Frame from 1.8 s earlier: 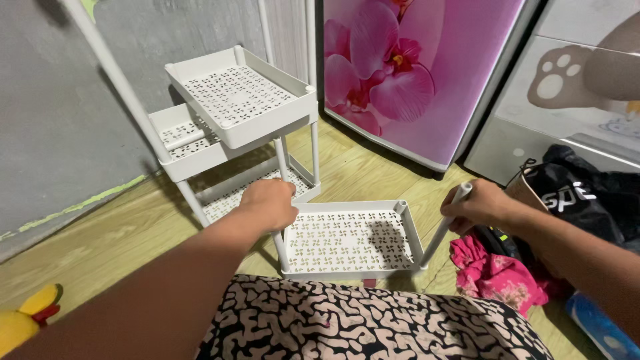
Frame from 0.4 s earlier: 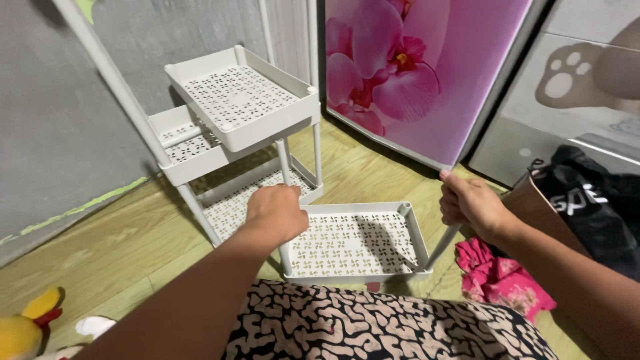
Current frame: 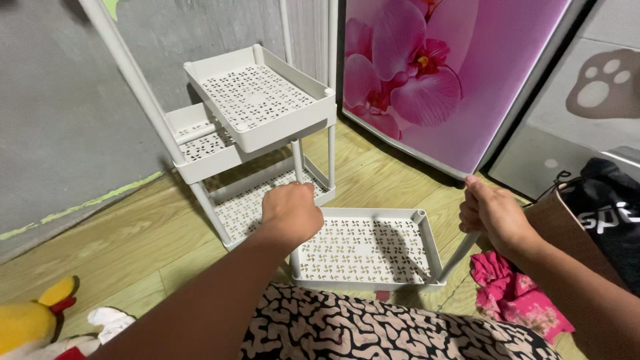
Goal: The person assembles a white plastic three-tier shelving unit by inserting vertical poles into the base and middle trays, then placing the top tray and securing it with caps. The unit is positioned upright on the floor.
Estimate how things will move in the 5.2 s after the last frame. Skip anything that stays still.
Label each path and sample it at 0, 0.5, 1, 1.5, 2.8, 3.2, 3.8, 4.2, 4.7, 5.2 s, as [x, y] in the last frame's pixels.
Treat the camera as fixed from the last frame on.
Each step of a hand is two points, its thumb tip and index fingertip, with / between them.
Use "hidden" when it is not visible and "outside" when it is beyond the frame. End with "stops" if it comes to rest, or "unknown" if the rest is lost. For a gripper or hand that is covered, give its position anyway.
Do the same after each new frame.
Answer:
white perforated base tray with poles: [364, 249] [364, 251] [364, 250] [367, 253] [351, 255] stops
white plastic pole: [196, 134] [196, 134] [196, 134] [196, 134] [196, 134] [210, 142] [195, 121] [138, 138] outside [321, 142]
left hand: [306, 208]/[308, 202] [308, 205]/[309, 198] [318, 209]/[308, 201] [316, 214]/[309, 207] [163, 141]/[165, 141] [181, 144]/[175, 139] [168, 127]/[166, 129] [64, 142]/[66, 141] outside [323, 25]/[301, 23]
right hand: [471, 177]/[484, 204] [478, 190]/[488, 217] [477, 187]/[486, 213] [478, 186]/[487, 211] [381, 190]/[390, 179] [356, 199]/[366, 194] [363, 205]/[371, 203] [356, 202]/[358, 198] [337, 176]/[337, 166] [366, 130]/[358, 108]

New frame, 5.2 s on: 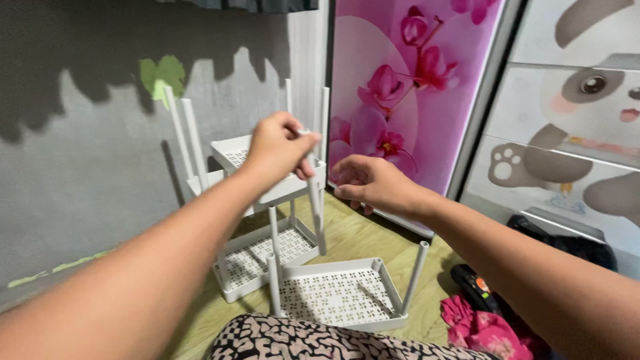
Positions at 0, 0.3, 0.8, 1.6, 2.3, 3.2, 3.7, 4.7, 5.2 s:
white perforated base tray with poles: [335, 297] [335, 297] [335, 297] [332, 310] [352, 308] [374, 294] [358, 289] [367, 294] [359, 291]
white plastic pole: [413, 279] [413, 279] [413, 279] [413, 279] [413, 279] [415, 309] [369, 311] [335, 287] [314, 282]
white plastic pole: [314, 195] [368, 213] [425, 241] [424, 258] [452, 269] [424, 261] [406, 250] [431, 269] [416, 292]
left hand: [316, 135]/[303, 133] [381, 161]/[367, 161] [303, 276]/[290, 259] [252, 277]/[250, 280] [303, 253]/[304, 257] [338, 271]/[339, 254] [385, 305]/[380, 305] [345, 265]/[341, 265] [317, 261]/[316, 267]
right hand: [340, 191]/[335, 179] [363, 195]/[360, 194] [424, 231]/[425, 236] [430, 245]/[428, 246] [447, 290]/[450, 286] [419, 281]/[421, 274] [401, 230]/[401, 241] [431, 251]/[430, 254] [425, 273]/[425, 270]

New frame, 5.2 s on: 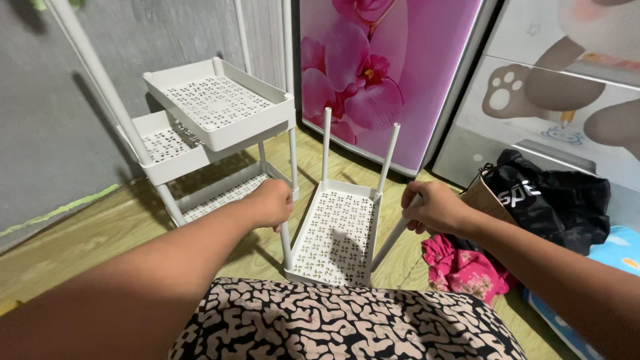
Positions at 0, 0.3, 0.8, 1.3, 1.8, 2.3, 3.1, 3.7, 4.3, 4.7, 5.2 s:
white perforated base tray with poles: [336, 234] [339, 233] [339, 230] [340, 231] [334, 233] [332, 234] [338, 227] [339, 228] [339, 228] [338, 236] [325, 255]
white plastic pole: [284, 232] [292, 230] [297, 228] [298, 229] [292, 236] [289, 239] [298, 233] [298, 235] [296, 236] [273, 215] [245, 208]
white plastic pole: [397, 232] [399, 231] [392, 238] [391, 247] [379, 251] [377, 258] [381, 246] [383, 244] [384, 245] [341, 256] [273, 267]
left hand: [287, 207]/[286, 213] [295, 203]/[294, 212] [298, 202]/[298, 208] [299, 209]/[298, 209] [295, 218]/[301, 214] [300, 217]/[305, 212] [297, 212]/[305, 207] [301, 214]/[312, 200] [298, 214]/[305, 206] [280, 202]/[276, 175] [186, 190]/[186, 184]
right hand: [407, 212]/[407, 208] [415, 208]/[417, 205] [408, 213]/[408, 211] [404, 231]/[402, 229] [393, 244]/[396, 238] [397, 240]/[396, 241] [374, 211]/[387, 232] [370, 213]/[388, 231] [386, 246]/[379, 242] [337, 260]/[337, 261] [295, 259]/[273, 256]

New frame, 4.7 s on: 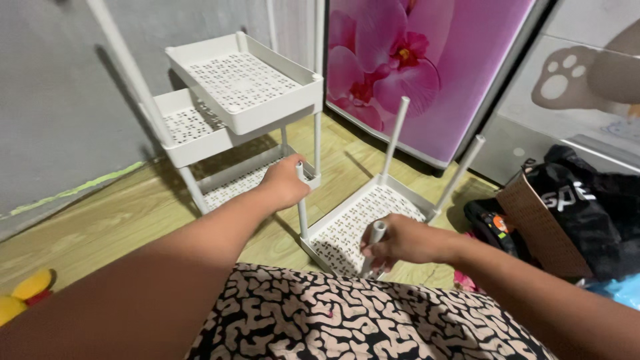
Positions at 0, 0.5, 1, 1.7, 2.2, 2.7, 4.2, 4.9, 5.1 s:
white perforated base tray with poles: [368, 226] [356, 246] stops
white plastic pole: [302, 200] [276, 200] stops
white plastic pole: [373, 248] [302, 261] stops
white perforated top tray: [243, 81] [243, 81] [248, 81] outside outside outside [129, 306] stops
white two-tier rack section: [243, 147] [243, 147] [243, 147] [243, 147] [243, 147] [243, 147] [239, 156] [227, 141] [202, 94]
left hand: [308, 187]/[306, 159] [216, 169]/[217, 163] [232, 104]/[240, 126] [235, 60]/[242, 74] outside [20, 170]/[46, 174] [199, 171]/[173, 138] [199, 133]/[185, 119] [168, 85]/[144, 66]
right hand: [366, 251]/[364, 251] [323, 247]/[300, 242] [352, 205]/[349, 206] [364, 185]/[362, 189] [321, 108]/[327, 100] [289, 157]/[303, 139] [332, 198]/[342, 186] [398, 180]/[397, 184] [399, 164]/[394, 172]

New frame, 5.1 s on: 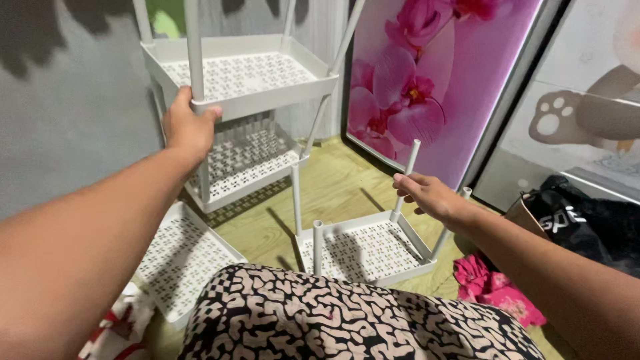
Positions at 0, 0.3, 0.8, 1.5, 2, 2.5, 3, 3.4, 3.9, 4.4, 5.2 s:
white perforated base tray with poles: [364, 251] [364, 251] [364, 251] [364, 251] [364, 251] [364, 251] [364, 251] [364, 251] [364, 251] [364, 251] [327, 245]
white plastic pole: [318, 249] [318, 249] [318, 249] [318, 249] [318, 249] [318, 249] [318, 249] [318, 249] [318, 249] [318, 249] [258, 218]
white two-tier rack section: [245, 115] [241, 53] [310, 35] [400, 93] [406, 88] [408, 89] [401, 92] [392, 94] [351, 93] [359, 99] [340, 100]
left hand: [218, 107]/[201, 92] [188, 45]/[169, 20] outside [329, 2]/outside [338, 6]/outside [334, 23]/outside [322, 176]/[311, 178] [307, 179]/[302, 182] [267, 174]/[259, 175] [272, 181]/[265, 183] [250, 164]/[242, 161]
right hand: [399, 178]/[396, 186] [378, 159]/[380, 161] [437, 103]/[455, 89] [505, 115]/[511, 98] [524, 111]/[526, 89] [514, 121]/[517, 99] [494, 141]/[492, 121] [481, 151]/[482, 143] [445, 152]/[447, 161] [446, 157]/[448, 161] [402, 190]/[429, 180]

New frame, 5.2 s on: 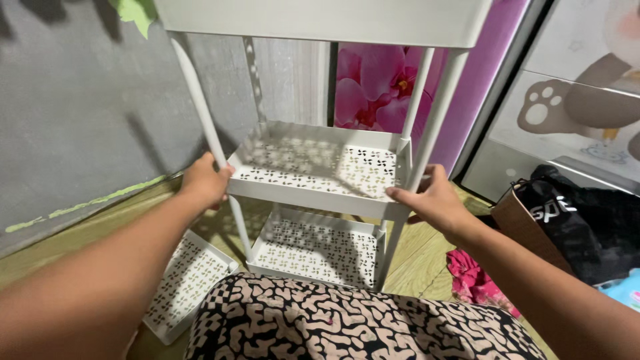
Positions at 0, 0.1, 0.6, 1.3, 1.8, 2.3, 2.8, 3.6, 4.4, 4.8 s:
white perforated base tray with poles: [315, 252] [313, 253] [342, 262] [342, 262] [332, 260] [306, 256] [297, 273] [303, 256] [292, 241] [289, 247]
white plastic pole: [240, 228] [238, 232] [244, 233] [244, 233] [243, 215] [236, 188] [235, 182] hidden hidden hidden
white two-tier rack section: [322, 100] [314, 103] [320, 110] [321, 112] [318, 109] [316, 112] [307, 108] [296, 105] [278, 99] [273, 102]
left hand: [230, 170]/[222, 167] [227, 171]/[206, 160] [341, 204]/[324, 169] [373, 244]/[362, 195] [352, 224]/[354, 208] [302, 221]/[305, 214] [299, 259]/[298, 205] [267, 211]/[261, 206] [243, 189]/[221, 181] [308, 208]/[295, 179]
right hand: [389, 191]/[417, 179] [384, 204]/[413, 181] [408, 193]/[388, 213] [409, 194]/[385, 214] [401, 201]/[370, 218] [352, 215]/[339, 222] [311, 223]/[303, 242] [413, 210]/[399, 221] [357, 168]/[347, 190] [343, 168]/[333, 190]

